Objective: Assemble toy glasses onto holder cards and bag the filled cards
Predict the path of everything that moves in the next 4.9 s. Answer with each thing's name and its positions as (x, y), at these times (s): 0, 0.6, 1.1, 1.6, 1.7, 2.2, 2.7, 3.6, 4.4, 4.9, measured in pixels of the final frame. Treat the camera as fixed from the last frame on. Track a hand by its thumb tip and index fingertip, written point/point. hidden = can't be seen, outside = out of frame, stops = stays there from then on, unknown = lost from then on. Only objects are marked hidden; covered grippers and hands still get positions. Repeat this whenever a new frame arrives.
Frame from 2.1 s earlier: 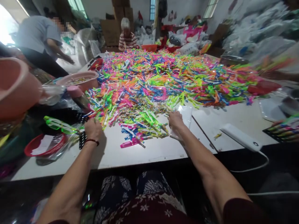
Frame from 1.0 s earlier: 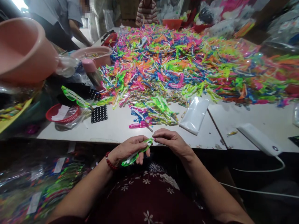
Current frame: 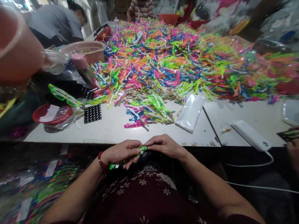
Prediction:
black perforated holder card: (93, 113) (93, 113) (93, 113) (93, 113) (93, 113) (93, 113) (93, 113) (93, 113) (110, 123) (106, 125)
green toy glasses: (63, 96) (63, 96) (63, 96) (63, 96) (63, 96) (63, 96) (63, 96) (63, 96) (90, 108) (91, 110)
green toy glasses: (128, 158) (136, 112) (128, 114) (128, 114) (128, 114) hidden hidden hidden hidden hidden
orange toy glasses: hidden hidden (108, 91) (130, 123) (133, 129) (123, 120) (125, 122) (120, 128) (110, 110) (101, 110)
small gold pen tip: hidden hidden (162, 111) (147, 115) (144, 118) (142, 131) (142, 132) (140, 139) hidden hidden
left hand: (146, 150)/(142, 155) (137, 107)/(138, 107) (110, 99)/(108, 101) (129, 129)/(129, 127) (134, 134)/(133, 133) (134, 122)/(130, 122) (136, 123)/(131, 123) (132, 126)/(131, 128) (115, 136)/(113, 128) (114, 138)/(114, 130)
right hand: (147, 149)/(145, 147) (176, 101)/(177, 102) (163, 115)/(160, 107) (144, 117)/(143, 112) (140, 119)/(139, 116) (142, 133)/(139, 130) (142, 134)/(140, 133) (136, 140)/(134, 137) (114, 123)/(114, 124) (108, 120)/(108, 120)

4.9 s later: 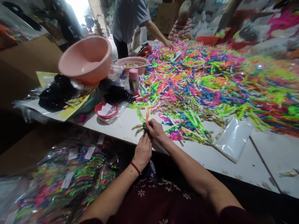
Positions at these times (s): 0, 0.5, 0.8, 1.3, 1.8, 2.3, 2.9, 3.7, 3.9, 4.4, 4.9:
black perforated holder card: (146, 129) (147, 134) (148, 133) (154, 130) (154, 132) (155, 131) (158, 130) (154, 128) (154, 128) (154, 132) (162, 129)
orange toy glasses: (148, 116) (139, 119) (142, 117) (139, 116) (137, 115) (139, 113) (143, 116) stops
green toy glasses: hidden hidden hidden hidden hidden hidden (191, 118) (150, 118) (142, 125) (143, 123) (143, 123)
left hand: (150, 143)/(151, 135) (149, 144)/(152, 134) (149, 144)/(152, 136) (146, 136)/(145, 130) (127, 107)/(138, 101) (146, 110)/(139, 103) (147, 120)/(141, 107) unknown
right hand: (147, 125)/(147, 125) (144, 126)/(144, 126) (145, 126)/(145, 125) (183, 124)/(179, 119) (144, 113)/(141, 111) (152, 117)/(148, 114) (186, 123)/(183, 120) (149, 130)/(146, 129) (147, 131)/(146, 130) (155, 131)/(155, 128) (168, 133)/(166, 133)

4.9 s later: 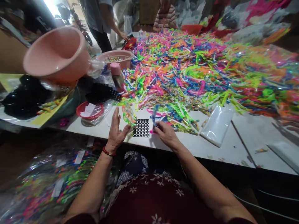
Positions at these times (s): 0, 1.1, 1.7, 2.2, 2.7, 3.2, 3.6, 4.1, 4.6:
blue toy glasses: (155, 115) (135, 123) hidden hidden hidden hidden hidden hidden hidden
pink toy glasses: (163, 129) (163, 129) (161, 127) (161, 125) (137, 123) (132, 122) (135, 123) stops
yellow-green toy glasses: hidden hidden hidden hidden hidden hidden (183, 113) (176, 115) (139, 106)
left hand: (130, 125)/(120, 109) (132, 123)/(131, 104) (135, 116)/(129, 101) (132, 116)/(134, 104) (133, 117)/(135, 103) (139, 119)/(135, 102) (137, 114)/(128, 96) (135, 100)/(132, 94) (133, 98)/(136, 94)
right hand: (154, 127)/(153, 127) (137, 129)/(137, 128) (156, 130)/(154, 126) (171, 134)/(169, 131) (137, 132)/(138, 132) (135, 132)/(134, 131) (182, 128)/(180, 121) (171, 124)/(169, 123) (141, 116)/(141, 117)

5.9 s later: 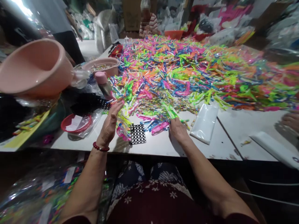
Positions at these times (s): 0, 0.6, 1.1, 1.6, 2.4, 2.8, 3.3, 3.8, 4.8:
blue toy glasses: hidden (144, 117) (154, 117) (142, 120) (133, 120) (137, 118) (134, 127) hidden hidden
green toy glasses: hidden hidden hidden hidden hidden hidden hidden (170, 113) (136, 119)
left hand: (113, 115)/(126, 105) (115, 115)/(122, 104) (117, 116)/(125, 106) (118, 120)/(127, 107) (122, 121)/(130, 107) (127, 122)/(131, 106) (127, 122)/(135, 109) (135, 121)/(133, 106) (136, 123)/(135, 105)
right hand: (171, 124)/(171, 124) (144, 125)/(145, 131) (141, 130)/(144, 131) (136, 127)/(138, 130) (135, 126)/(135, 125) (136, 126)/(137, 125) (135, 128)/(134, 127) (175, 125)/(176, 122) (138, 129)/(138, 128)

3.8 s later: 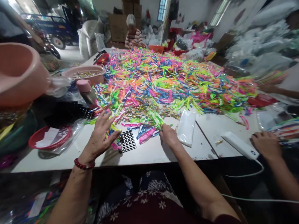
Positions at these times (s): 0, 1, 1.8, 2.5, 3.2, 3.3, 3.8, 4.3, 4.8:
green toy glasses: (156, 119) (122, 127) hidden hidden hidden hidden hidden hidden hidden
green toy glasses: hidden hidden (154, 117) (126, 130) hidden hidden hidden hidden hidden
green toy glasses: hidden hidden hidden hidden (158, 117) (161, 121) (131, 127) (125, 139) hidden
left hand: (119, 131)/(117, 115) (120, 133)/(119, 114) (120, 132)/(122, 117) (122, 131)/(122, 116) (120, 128)/(122, 115) (119, 128)/(123, 117) (123, 129)/(126, 123) (126, 134)/(126, 122) (126, 131)/(127, 122)
right hand: (161, 130)/(161, 128) (125, 138)/(124, 136) (160, 126)/(159, 125) (126, 139)/(125, 141) (158, 125)/(158, 122) (168, 125)/(168, 123) (131, 141)/(128, 140) (128, 142)/(128, 143) (133, 141)/(131, 136)

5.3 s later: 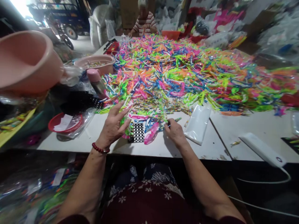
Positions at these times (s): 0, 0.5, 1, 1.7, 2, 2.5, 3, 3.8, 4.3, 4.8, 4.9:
green toy glasses: (164, 110) (146, 106) (133, 117) hidden hidden hidden hidden hidden hidden hidden hidden
pink toy glasses: (151, 133) (151, 133) (151, 133) (127, 166) (130, 168) (135, 173) (139, 134) (125, 137) (127, 135) (132, 136) (132, 136)
left hand: (129, 119)/(131, 109) (132, 119)/(133, 108) (134, 120)/(135, 105) (134, 124)/(131, 104) (116, 114)/(124, 102) (120, 117)/(124, 103) (125, 116)/(129, 105) (124, 117)/(131, 107) (134, 125)/(133, 107) (138, 124)/(135, 108) (139, 129)/(135, 108)
right hand: (165, 124)/(164, 123) (144, 119)/(142, 118) (137, 122)/(136, 122) (136, 157)/(132, 155) (128, 166)/(125, 163) (143, 151)/(139, 148) (150, 133)/(148, 132) (136, 139)/(134, 139) (133, 140)/(132, 139) (180, 124)/(176, 122) (177, 126)/(174, 125)

